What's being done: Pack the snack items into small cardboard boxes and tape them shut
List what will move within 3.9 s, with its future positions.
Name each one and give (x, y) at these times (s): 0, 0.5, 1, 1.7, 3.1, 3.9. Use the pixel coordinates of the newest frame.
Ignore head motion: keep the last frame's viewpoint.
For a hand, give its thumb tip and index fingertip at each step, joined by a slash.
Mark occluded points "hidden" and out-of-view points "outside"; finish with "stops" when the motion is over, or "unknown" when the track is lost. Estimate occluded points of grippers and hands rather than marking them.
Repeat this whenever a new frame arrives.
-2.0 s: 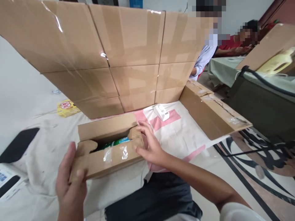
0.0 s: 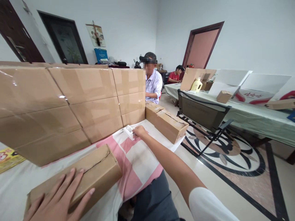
small plain cardboard box: (81, 181) (81, 181) (81, 181) (81, 181) (81, 181) (89, 181)
strip of clear tape: hidden hidden (135, 133) (136, 137) (83, 198) (95, 163)
right hand: (130, 129)/(132, 132) (132, 129)/(133, 131) (133, 131)/(133, 133) (134, 131)/(135, 135) (84, 208)/(102, 204) (101, 160)/(92, 158)

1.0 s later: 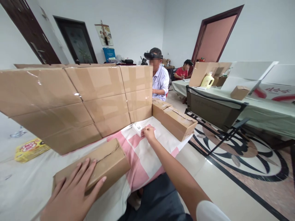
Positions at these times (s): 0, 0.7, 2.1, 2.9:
small plain cardboard box: (96, 169) (96, 169) (96, 169) (101, 171)
strip of clear tape: (142, 130) (143, 133) (97, 184) (106, 155)
right hand: (140, 127)/(140, 130) (141, 128)/(142, 132) (98, 193)/(113, 191) (111, 153)/(103, 150)

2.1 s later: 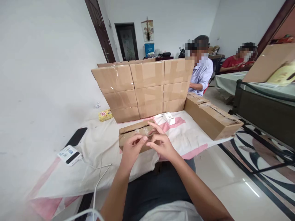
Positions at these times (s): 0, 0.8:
small plain cardboard box: (135, 135) (140, 140)
strip of clear tape: (145, 139) (146, 127)
left hand: (147, 137)/(147, 142) (147, 128)/(144, 129)
right hand: (146, 143)/(153, 147) (149, 128)/(144, 125)

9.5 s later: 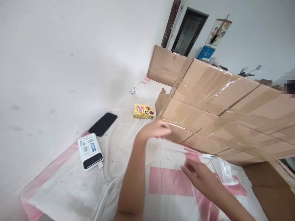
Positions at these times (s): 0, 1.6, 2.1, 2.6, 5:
yellow snack box: (144, 111) (132, 113) hidden hidden outside
small cardboard box with printed stamp: (161, 103) (149, 88) (217, 203) outside outside
left hand: (169, 134)/(166, 137) (135, 128)/(110, 99) outside/(137, 205) unknown
right hand: (183, 168)/(192, 178) (131, 91)/(131, 87) (215, 219)/(206, 210) outside outside/(221, 199)

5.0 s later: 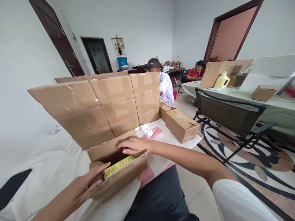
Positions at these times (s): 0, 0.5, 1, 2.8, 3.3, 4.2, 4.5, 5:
strip of clear tape: hidden hidden hidden hidden (149, 134) (140, 164) (143, 155) (139, 141)
left hand: (99, 178)/(107, 165) (98, 177)/(108, 164) (97, 182)/(100, 163) (120, 172)/(116, 158) (119, 172)/(116, 159) (135, 165)/(138, 166) (132, 161)/(133, 164) (139, 151)/(135, 144)
right hand: (122, 152)/(117, 148) (122, 151)/(117, 147) (143, 144)/(136, 137) (147, 126)/(148, 127) (147, 130)/(148, 131) (140, 165)/(145, 176) (144, 155)/(149, 154) (144, 146)/(140, 136)

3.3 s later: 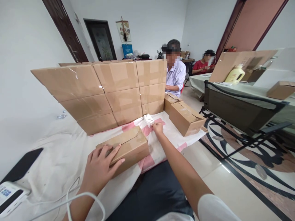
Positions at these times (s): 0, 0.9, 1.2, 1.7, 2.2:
strip of clear tape: (152, 125) (142, 152) (145, 144) (142, 131) (142, 134)
left hand: (121, 157)/(119, 145) (137, 151)/(140, 153) (135, 148)/(136, 150) (142, 140)/(138, 133) (141, 138)/(138, 129)
right hand: (150, 121)/(151, 122) (142, 153)/(147, 163) (146, 144)/(151, 144) (146, 135)/(143, 126) (147, 135)/(141, 128)

